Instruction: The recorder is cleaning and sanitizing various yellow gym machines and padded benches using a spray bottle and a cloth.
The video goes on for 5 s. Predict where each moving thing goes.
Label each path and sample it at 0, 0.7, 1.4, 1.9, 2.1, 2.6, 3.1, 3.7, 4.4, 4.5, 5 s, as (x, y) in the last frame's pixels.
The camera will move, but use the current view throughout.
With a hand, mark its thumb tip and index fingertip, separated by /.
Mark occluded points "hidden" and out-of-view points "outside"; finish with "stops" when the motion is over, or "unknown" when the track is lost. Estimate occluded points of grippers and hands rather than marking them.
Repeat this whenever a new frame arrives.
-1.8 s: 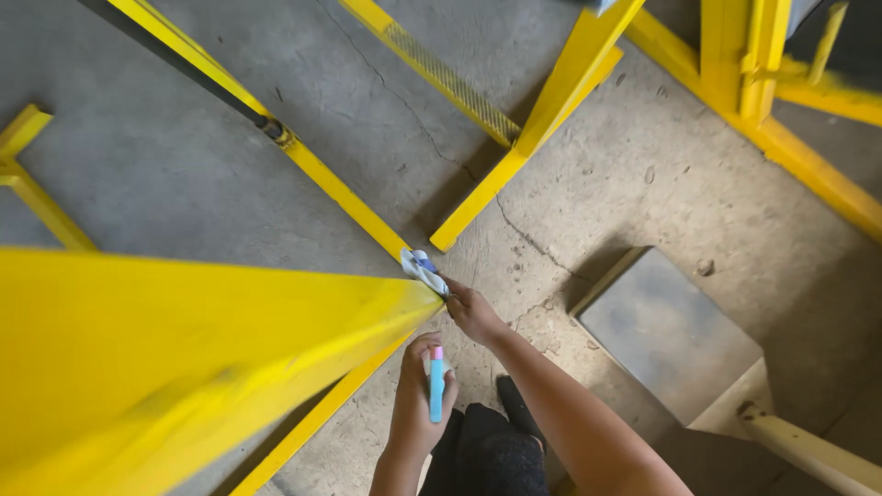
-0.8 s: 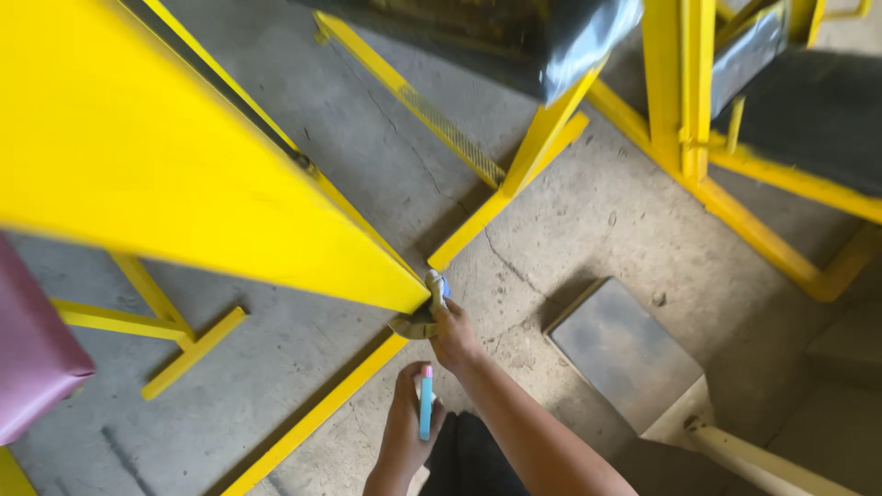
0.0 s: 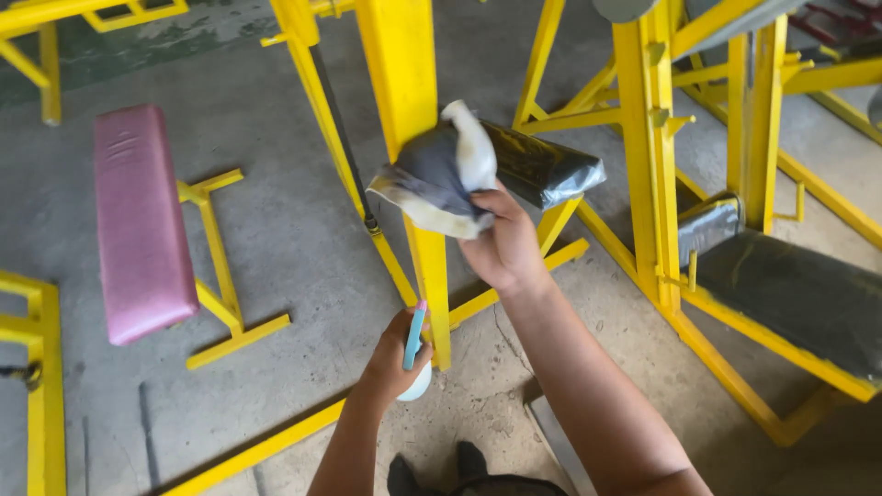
spray bottle with blue trigger head and pink nozzle: (415, 347) (388, 445) (343, 427) (400, 406) (444, 380) (519, 303) (523, 276) (534, 222) (534, 183) (540, 185) (543, 194)
white and blue-grey cleaning cloth: (438, 176) (402, 357) (367, 370) (448, 368) (488, 352) (571, 260) (559, 198) (600, 161) (563, 161) (564, 161) (529, 152)
left hand: (426, 343)/(420, 306) (406, 424)/(402, 397) (361, 439)/(354, 383) (419, 406)/(423, 381) (461, 382)/(465, 357) (532, 304)/(526, 276) (540, 273)/(526, 255) (540, 217)/(536, 198) (542, 182)/(533, 166) (548, 183)/(539, 167) (559, 188)/(543, 175)
right hand: (473, 197)/(457, 163) (428, 352)/(407, 326) (381, 360)/(370, 347) (463, 359)/(441, 348) (505, 340)/(479, 332) (587, 242)/(565, 249) (557, 224)/(542, 200) (595, 176)/(595, 160) (572, 183)/(554, 164) (572, 179)/(553, 160) (533, 167)/(516, 154)

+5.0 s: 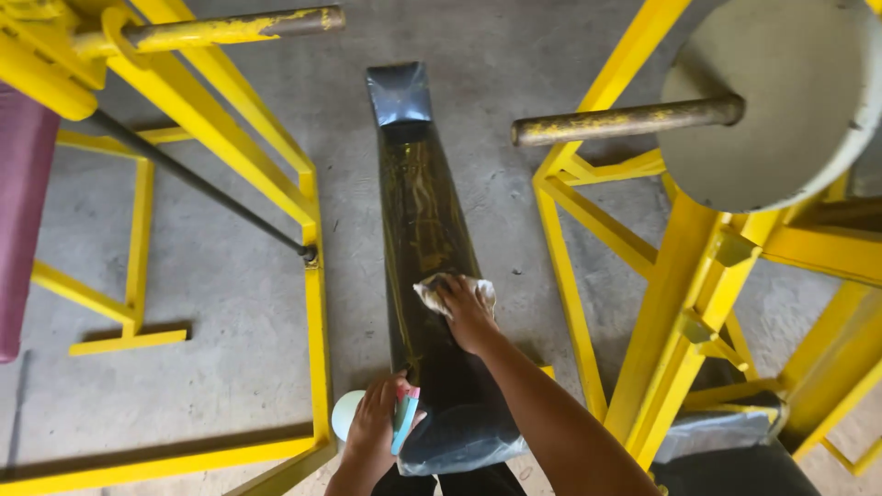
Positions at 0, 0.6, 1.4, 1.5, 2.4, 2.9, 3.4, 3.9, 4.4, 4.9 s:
spray bottle with blue trigger head and pink nozzle: (386, 417) (379, 405) (385, 391) (379, 407) (360, 416) (365, 402) (358, 400) (364, 395) (377, 366) (364, 380)
white and blue-grey cleaning cloth: (455, 293) (461, 306) (445, 364) (437, 362) (382, 299) (375, 321) (395, 228) (455, 260) (499, 354) (437, 354)
left hand: (422, 413)/(406, 382) (414, 395)/(388, 369) (409, 385)/(387, 356) (403, 391)/(382, 367) (370, 394)/(328, 387) (383, 396)/(337, 378) (383, 401)/(335, 372) (391, 388)/(346, 360) (408, 363)/(361, 333) (394, 376)/(344, 351)
right hand: (449, 320)/(435, 289) (465, 336)/(450, 310) (430, 403)/(416, 368) (424, 397)/(408, 361) (384, 334)/(364, 320) (384, 350)/(365, 344) (393, 246)/(388, 227) (468, 285)/(460, 264) (512, 392)/(497, 361) (445, 395)/(418, 367)

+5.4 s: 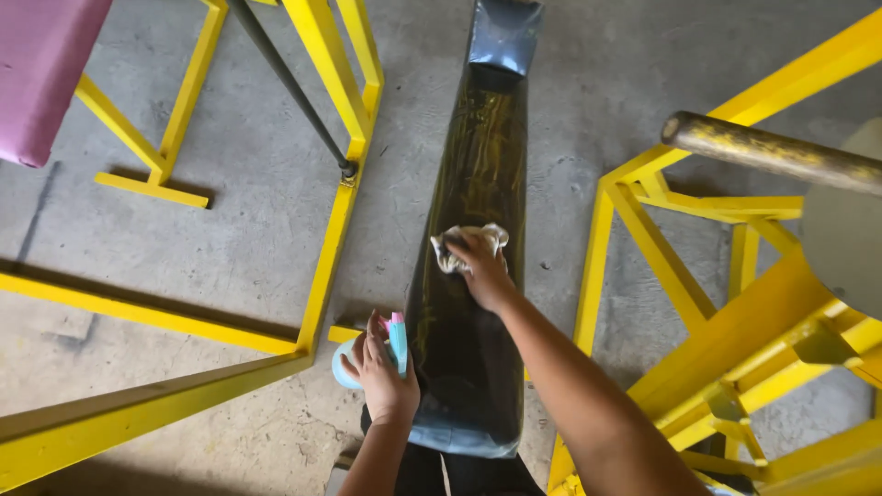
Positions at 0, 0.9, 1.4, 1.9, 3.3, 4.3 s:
spray bottle with blue trigger head and pink nozzle: (380, 353) (386, 338) (387, 367) (358, 423) outside (370, 488)
white and blue-grey cleaning cloth: (467, 245) (465, 342) (489, 390) (461, 420) (431, 435) (402, 384)
left hand: (408, 355)/(372, 313) (414, 340)/(382, 302) (402, 358)/(388, 341) (378, 415)/(360, 381) outside/(351, 490) (386, 486)/(369, 456)
right hand: (462, 271)/(447, 242) (456, 388)/(437, 351) (482, 442)/(461, 407) (491, 474)/(445, 445) (444, 404)/(438, 393) (429, 385)/(414, 376)

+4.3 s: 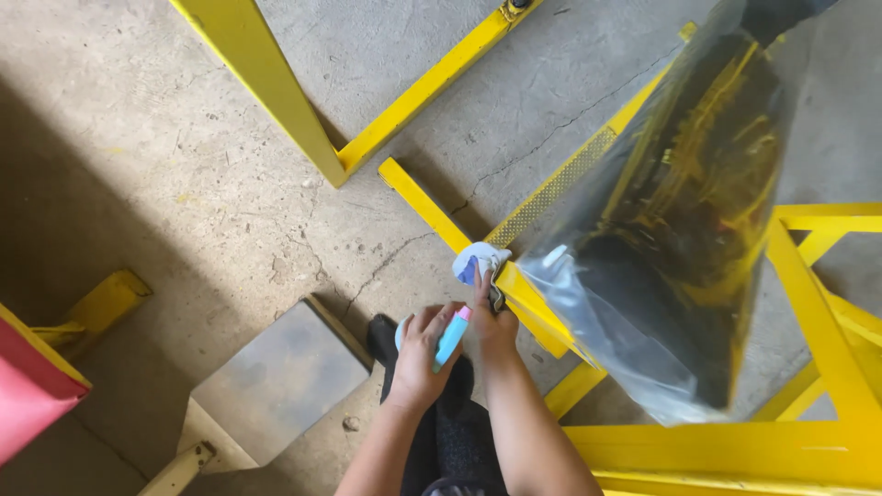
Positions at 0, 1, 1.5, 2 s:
spray bottle with blue trigger head and pink nozzle: (444, 339) (414, 334) (409, 305) (418, 297)
white and blue-grey cleaning cloth: (480, 265) (537, 245) (498, 246) (498, 241)
left hand: (461, 347)/(460, 306) (424, 329)/(412, 302) (423, 309)/(420, 274) (429, 306)/(430, 268)
right hand: (509, 282)/(496, 265) (492, 282)/(505, 258) (473, 271)/(481, 256) (478, 277)/(484, 261)

